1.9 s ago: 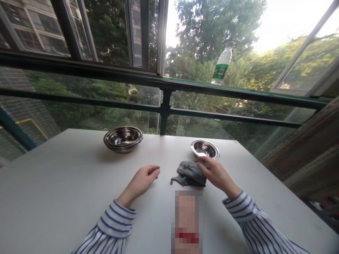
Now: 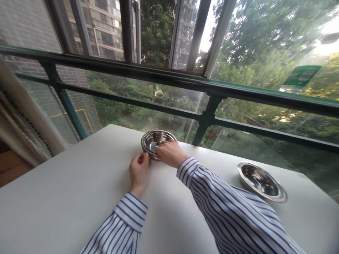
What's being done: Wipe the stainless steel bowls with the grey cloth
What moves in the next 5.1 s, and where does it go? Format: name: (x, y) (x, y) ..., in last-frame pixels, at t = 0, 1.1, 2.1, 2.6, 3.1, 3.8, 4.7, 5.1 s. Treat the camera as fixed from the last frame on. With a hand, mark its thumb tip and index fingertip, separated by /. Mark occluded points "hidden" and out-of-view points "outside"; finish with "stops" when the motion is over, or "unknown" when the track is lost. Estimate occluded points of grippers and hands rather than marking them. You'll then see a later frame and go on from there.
stainless steel bowl: (158, 143) (157, 143) (163, 144) (197, 161) (204, 175) (204, 177) (225, 185) (225, 185)
grey cloth: (233, 212) (233, 212) (233, 212) (233, 212) (233, 212) (234, 208) (257, 192) (252, 187)
left hand: (148, 153)/(146, 152) (147, 152)/(146, 151) (147, 150)/(145, 141) (177, 162)/(176, 153) (184, 172)/(186, 166) (187, 172)/(188, 168) (245, 185)/(241, 168) (238, 161)/(238, 158)
right hand: (159, 154)/(160, 156) (161, 145)/(162, 146) (187, 150)/(184, 139) (216, 166)/(207, 161) (220, 183)/(214, 184) (234, 205)/(229, 185) (255, 181)/(247, 164) (246, 168)/(243, 164)

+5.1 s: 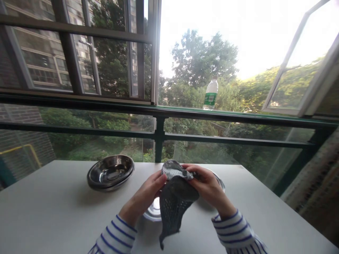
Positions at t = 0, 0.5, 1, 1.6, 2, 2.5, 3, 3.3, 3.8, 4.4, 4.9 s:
grey cloth: (176, 196) (170, 181) (157, 188) (181, 202) (174, 181) (180, 171) (169, 171) (166, 173) (172, 180) (175, 179) (181, 186)
left hand: (171, 174)/(179, 170) (152, 159)/(152, 159) (152, 158)/(152, 163) (160, 167)/(157, 157) (149, 160)/(146, 159) (181, 194)/(172, 161) (165, 171)/(163, 161) (159, 164)/(160, 162) (168, 170)/(170, 164) (167, 169)/(167, 165) (140, 188)/(136, 186)
right hand: (185, 177)/(183, 174) (195, 185)/(189, 185) (174, 191)/(172, 169) (178, 182)/(169, 177) (180, 176)/(178, 174) (192, 166)/(192, 159) (181, 179)/(179, 175) (171, 191)/(167, 187) (175, 179)/(175, 163) (181, 174)/(176, 167) (188, 175)/(183, 176)

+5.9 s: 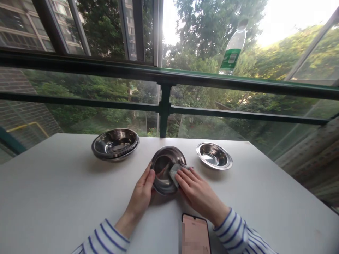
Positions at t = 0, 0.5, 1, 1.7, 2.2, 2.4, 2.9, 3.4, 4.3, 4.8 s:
stainless steel bowl: (168, 170) (172, 168) (176, 169) (167, 170) (170, 170) stops
grey cloth: (177, 173) (161, 182) (158, 177) (163, 180) (165, 181) (164, 180) (166, 180) (162, 179) (164, 182) (159, 179)
right hand: (180, 186)/(173, 176) (167, 200)/(157, 183) (160, 192)/(153, 176) (164, 194)/(155, 184) (169, 196)/(158, 187) (169, 194)/(158, 186) (169, 195)/(160, 188) (167, 193)/(160, 186) (166, 199)/(158, 189) (164, 196)/(157, 187)

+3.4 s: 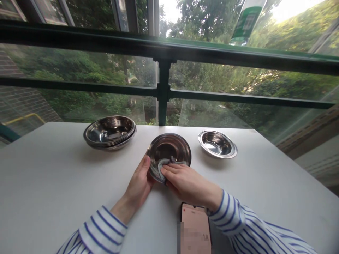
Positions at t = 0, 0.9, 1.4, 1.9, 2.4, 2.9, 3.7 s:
right hand: (166, 182)/(159, 175) (166, 188)/(157, 178) (164, 185)/(156, 176) (162, 185)/(154, 172) (162, 188)/(153, 175) (166, 190)/(156, 176) (161, 191)/(156, 180)

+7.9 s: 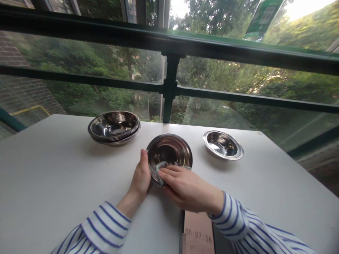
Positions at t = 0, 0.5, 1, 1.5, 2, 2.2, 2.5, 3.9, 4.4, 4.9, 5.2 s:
grey cloth: (160, 171) (157, 171) (157, 172) (174, 162) (167, 164) (171, 155) (160, 172) (159, 172) (170, 174) (159, 170) (160, 170)
right hand: (164, 189)/(158, 179) (163, 191)/(158, 182) (161, 188)/(154, 178) (173, 172)/(171, 166) (168, 176)/(164, 170) (170, 165)/(166, 157) (165, 185)/(163, 185) (163, 192)/(157, 179) (173, 192)/(167, 186) (159, 186)/(152, 168) (164, 192)/(157, 175)

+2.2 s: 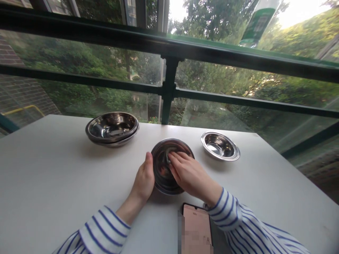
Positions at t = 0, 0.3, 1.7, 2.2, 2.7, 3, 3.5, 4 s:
stainless steel bowl: (172, 166) (170, 164) (167, 163) (168, 165) (170, 159) (166, 161) stops
grey cloth: (169, 156) (158, 173) (157, 174) (168, 175) (158, 171) (158, 172) (164, 175) (161, 174)
left hand: (150, 152)/(161, 155) (147, 152)/(160, 156) (142, 152)/(156, 153) (145, 149)/(158, 153) (152, 156)/(162, 150) (144, 154)/(159, 151) (141, 153)/(158, 150) (140, 151)/(158, 149)
right hand: (169, 166)/(165, 158) (163, 186)/(161, 187) (161, 193)/(155, 181) (171, 194)/(165, 187) (157, 187)/(151, 169) (162, 194)/(155, 177) (164, 192)/(162, 190) (163, 191)/(159, 187)

